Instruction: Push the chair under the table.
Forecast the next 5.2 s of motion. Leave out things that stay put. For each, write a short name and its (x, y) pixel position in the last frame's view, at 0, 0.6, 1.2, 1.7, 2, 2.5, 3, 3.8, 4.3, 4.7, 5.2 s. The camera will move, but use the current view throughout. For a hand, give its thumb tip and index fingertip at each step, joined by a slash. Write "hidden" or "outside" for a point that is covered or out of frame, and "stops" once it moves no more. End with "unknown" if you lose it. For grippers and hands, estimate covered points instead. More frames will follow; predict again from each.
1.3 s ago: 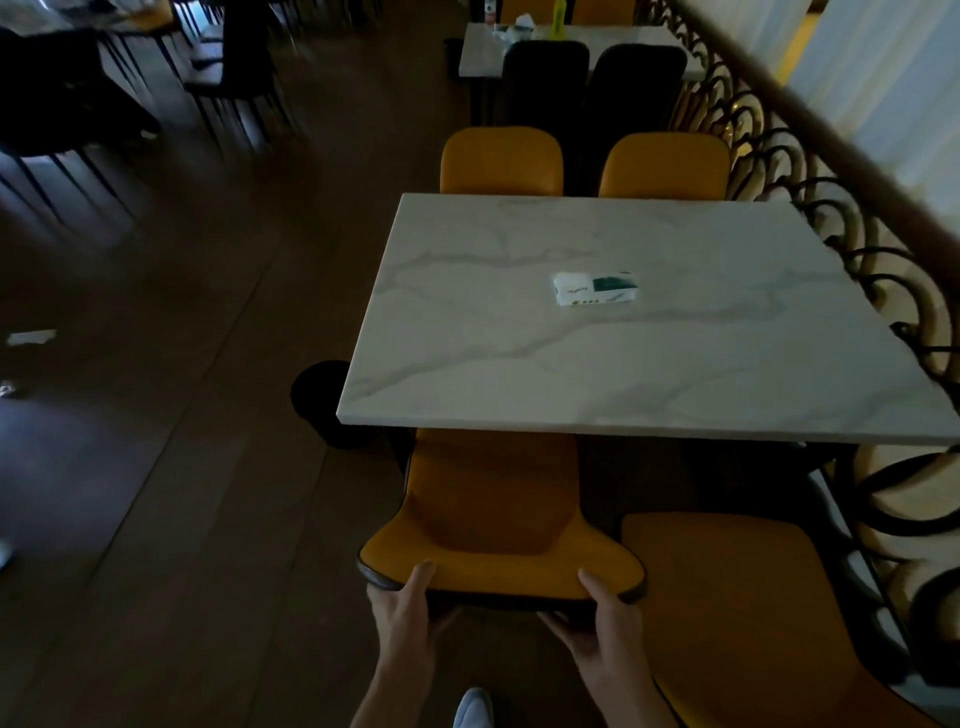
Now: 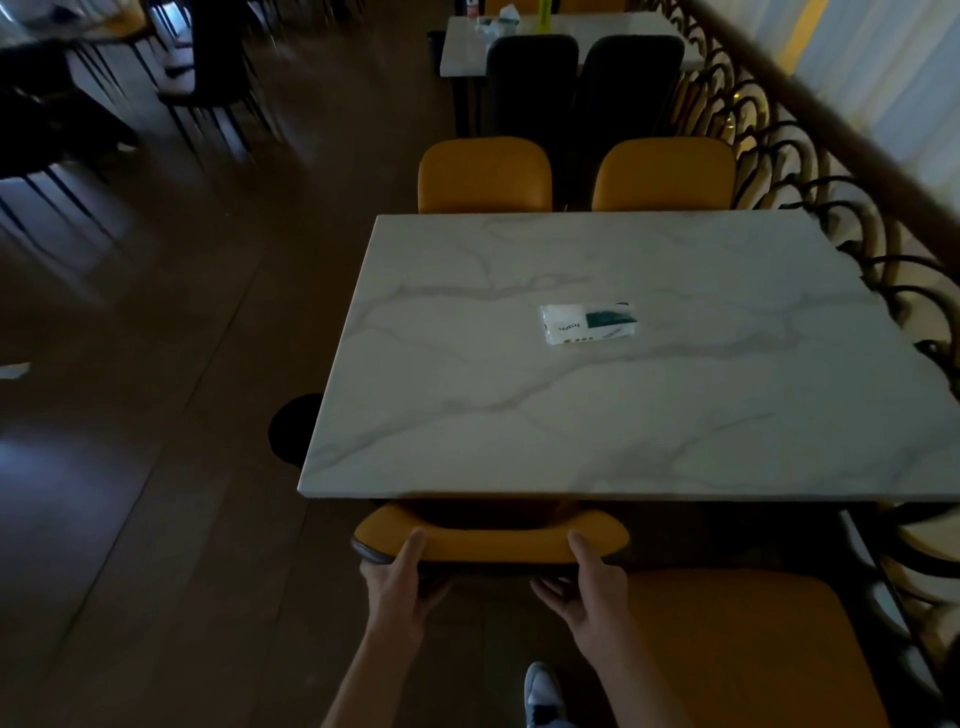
yellow chair with dark back: (758, 660) (758, 660) (758, 660) (758, 660) (758, 660) (758, 660) outside outside (744, 709) (722, 632) (714, 581)
left hand: (427, 530)/(391, 535) (433, 599)/(372, 536) outside/(459, 671) outside outside outside outside outside outside outside (890, 685)/(805, 674)
right hand: (561, 540)/(564, 547) (557, 595)/(614, 544) outside/(818, 685) outside outside outside outside outside outside outside outside

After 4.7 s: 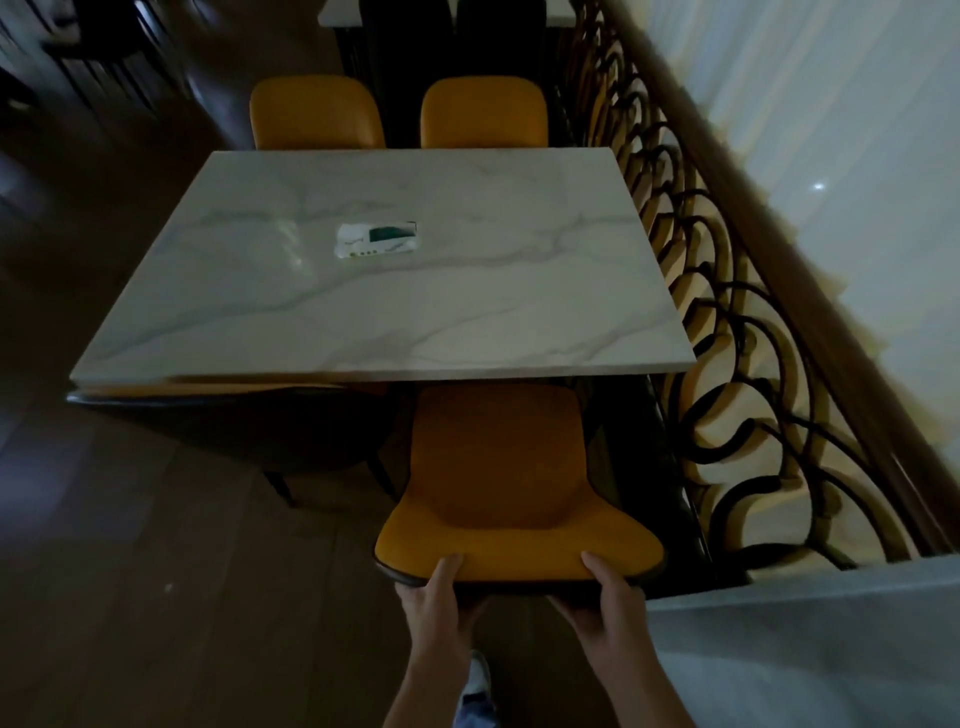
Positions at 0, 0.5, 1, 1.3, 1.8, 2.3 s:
yellow chair with dark back: (507, 510) (508, 464) (513, 436) (505, 430) stops
left hand: (462, 554)/(420, 543) (465, 466)/(420, 470) (472, 409)/(425, 416) (462, 393)/(421, 399) (471, 390)/(426, 398) (471, 388)/(429, 404)
right hand: (575, 555)/(591, 544) (562, 464)/(573, 463) (561, 405)/(575, 409) (551, 388)/(567, 393) (559, 384)/(569, 390) (564, 379)/(573, 401)

